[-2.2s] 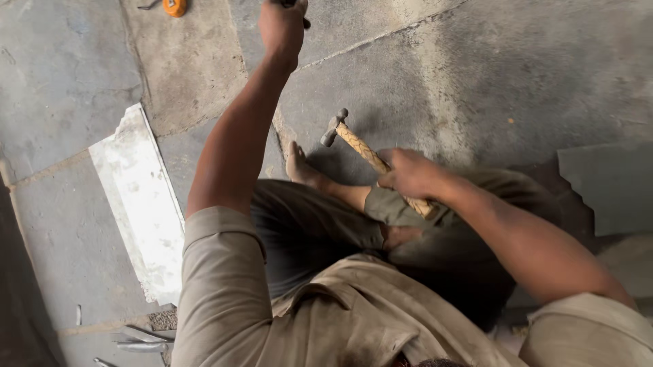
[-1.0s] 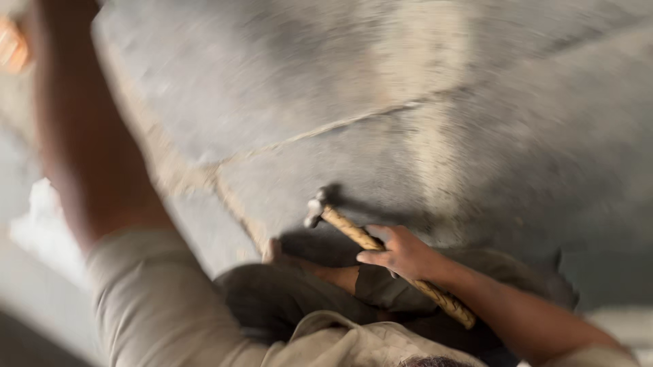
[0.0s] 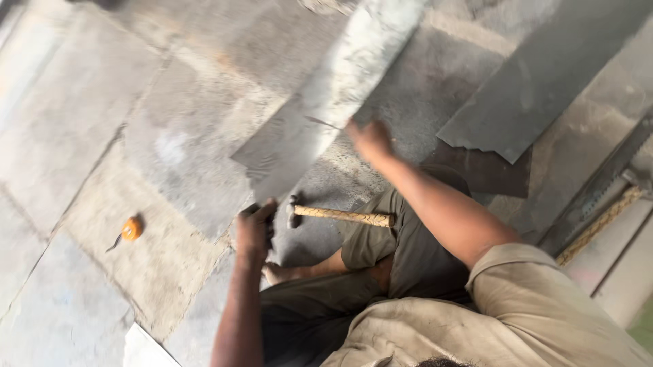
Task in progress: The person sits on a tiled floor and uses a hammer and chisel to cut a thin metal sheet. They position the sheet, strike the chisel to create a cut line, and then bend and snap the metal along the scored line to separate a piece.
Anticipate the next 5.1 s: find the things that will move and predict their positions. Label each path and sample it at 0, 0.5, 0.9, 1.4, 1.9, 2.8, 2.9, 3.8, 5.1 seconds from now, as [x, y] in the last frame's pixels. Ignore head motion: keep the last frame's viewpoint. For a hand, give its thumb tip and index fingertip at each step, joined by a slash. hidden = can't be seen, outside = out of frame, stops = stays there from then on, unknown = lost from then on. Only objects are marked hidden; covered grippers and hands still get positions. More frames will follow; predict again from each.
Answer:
ball-peen hammer with wooden handle: [335, 214] [335, 214] [335, 214] [335, 214] [335, 214] [390, 284] [394, 286] [353, 253] [328, 188]
long light grey metal strip: [342, 87] [376, 64] [348, 62] [346, 94] [372, 82] [416, 35] [414, 37] [426, 29] [416, 47]
small dark chisel: hidden [303, 256] [289, 250] hidden hidden hidden hidden hidden hidden
left hand: [272, 203]/[271, 218] [290, 216]/[297, 230] [274, 214]/[275, 229] [250, 207]/[254, 218] [257, 202]/[264, 218] [271, 203]/[263, 215] [272, 207]/[268, 218] [292, 216]/[292, 232] [302, 217]/[297, 231]
right hand: [344, 126]/[366, 121] [360, 103]/[372, 104] [319, 93]/[327, 97] [336, 117]/[340, 119] [324, 169]/[343, 176] [404, 300]/[395, 278] [410, 311]/[400, 279] [373, 272]/[359, 244] [327, 205]/[333, 208]

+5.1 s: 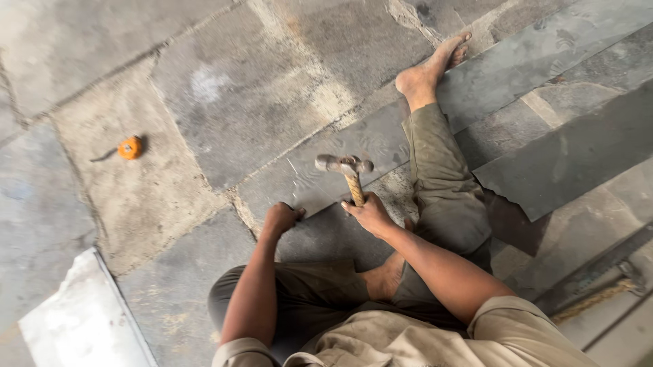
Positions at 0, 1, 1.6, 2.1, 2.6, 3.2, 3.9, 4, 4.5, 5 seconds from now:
ball-peen hammer with wooden handle: [355, 188] [358, 186] [358, 181] [362, 187] [357, 190] [377, 184] [335, 183] [334, 181] [335, 174] [341, 195]
long light grey metal strip: [469, 94] [377, 162] stops
small dark chisel: hidden [320, 220] [321, 221] [335, 224] hidden hidden hidden hidden hidden hidden
left hand: [305, 210]/[295, 222] [330, 219]/[331, 225] [333, 221]/[327, 224] [340, 228]/[336, 226] [342, 231]/[339, 227] [347, 230]/[342, 229] [359, 238]/[350, 238] [361, 240]/[351, 239] [362, 239]/[354, 239] [357, 241]/[350, 242]
right hand: [343, 205]/[346, 210] [337, 196]/[340, 197] [338, 192]/[340, 195] [339, 199]/[341, 202] [337, 203]/[337, 202] [352, 197]/[355, 197] [344, 196]/[339, 174] [344, 196]/[340, 174] [338, 181]/[332, 161] [347, 203]/[339, 183]

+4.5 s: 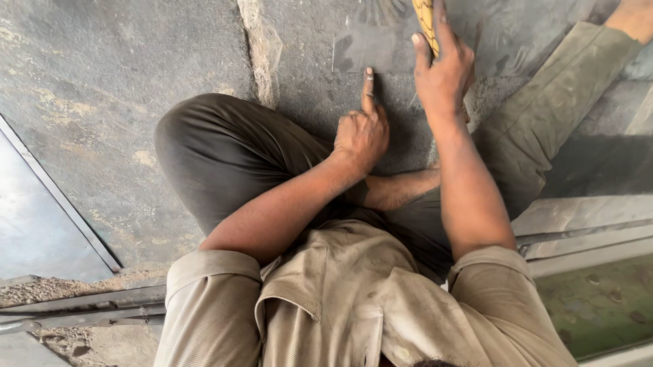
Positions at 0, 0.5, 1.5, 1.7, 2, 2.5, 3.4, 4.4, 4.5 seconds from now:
ball-peen hammer with wooden handle: [428, 25] [411, 67] [396, 75] [392, 86] [403, 101] [393, 78] [370, 197] stops
reddish-brown metal plate: [518, 200] [518, 200] [518, 200] [518, 200] [518, 200] [518, 200] [509, 173] [503, 205] [506, 219]
small dark chisel: hidden hidden hidden hidden hidden [375, 112] [375, 79] [374, 85] [377, 92]
left hand: [380, 125]/[367, 115] [373, 123]/[361, 117] [376, 119]/[361, 115] [375, 119]/[360, 110] [374, 119]/[360, 112] [382, 122]/[380, 111] [397, 91]/[374, 94] [396, 97]/[370, 97] [403, 103]/[370, 103]
right hand: [419, 38]/outside [406, 80]/[425, 48] [398, 95]/[407, 64] [396, 99]/[402, 70] [402, 110]/[401, 82] [397, 125]/[400, 92] [493, 167]/[511, 196] [496, 216]/[491, 233] [508, 231]/[505, 246]

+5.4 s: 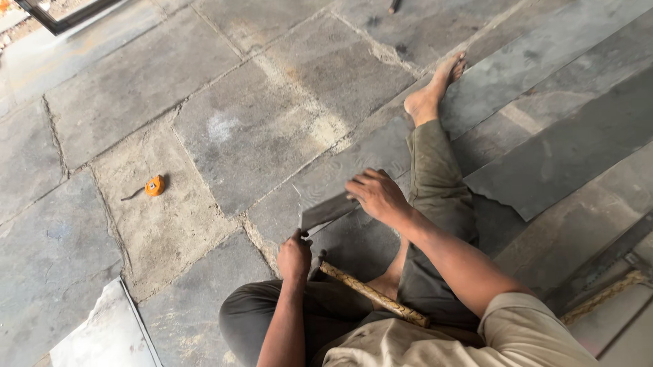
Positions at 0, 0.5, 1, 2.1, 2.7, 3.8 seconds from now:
reddish-brown metal plate: [335, 209] [356, 166] [326, 191] [322, 195] stops
left hand: [310, 238]/[302, 229] [322, 230]/[312, 224] [307, 243]/[301, 242] [306, 236]/[299, 229] [305, 230]/[300, 228] [307, 229]/[302, 228]
right hand: [351, 194]/[353, 188] [389, 162]/[390, 164] [363, 180]/[365, 172] [342, 179]/[324, 174] [375, 209]/[362, 213] [344, 203]/[325, 168]

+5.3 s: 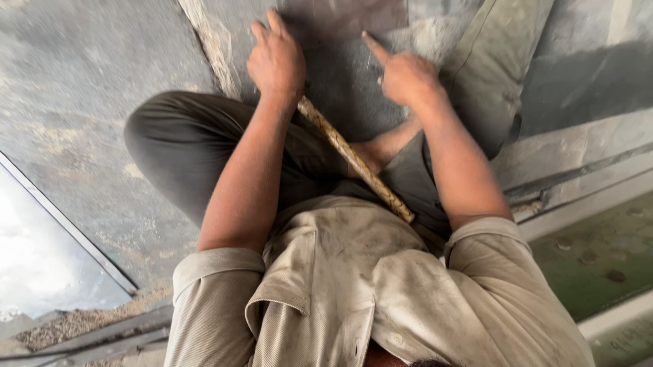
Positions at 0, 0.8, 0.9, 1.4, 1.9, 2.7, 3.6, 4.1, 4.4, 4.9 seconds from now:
reddish-brown metal plate: [342, 17] outside outside outside outside [360, 3] [358, 6] stops
left hand: [278, 34]/[265, 12] [284, 33]/[271, 19] [283, 33]/[271, 19] [281, 25]/[272, 20] [279, 42]/[273, 10] [282, 53]/[279, 19] [281, 50]/[287, 15] [281, 59]/[283, 27] [275, 53]/[284, 23] [280, 53]/[288, 22]
right hand: [382, 79]/[367, 33] [383, 73]/[369, 28] [382, 73]/[368, 27] outside [408, 34]/outside [413, 33]/[422, 16] [422, 34]/[430, 16] [422, 31]/[426, 17] [425, 31]/[430, 21] [428, 33]/[430, 26]

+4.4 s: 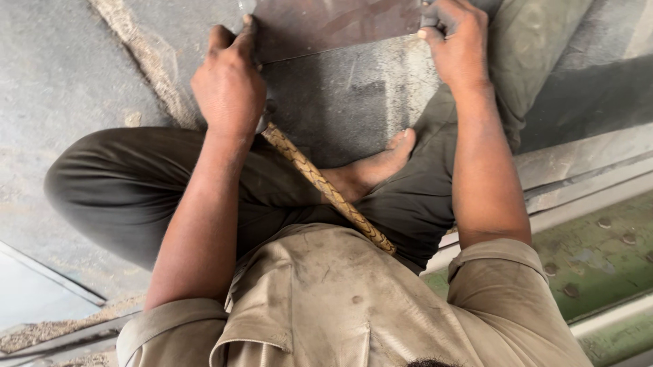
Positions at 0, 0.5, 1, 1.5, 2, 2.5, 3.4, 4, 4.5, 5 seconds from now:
left hand: [236, 56]/[246, 17] [243, 54]/[251, 16] [247, 43]/[254, 18] [253, 46]/[252, 19] [252, 46]/[253, 21] stops

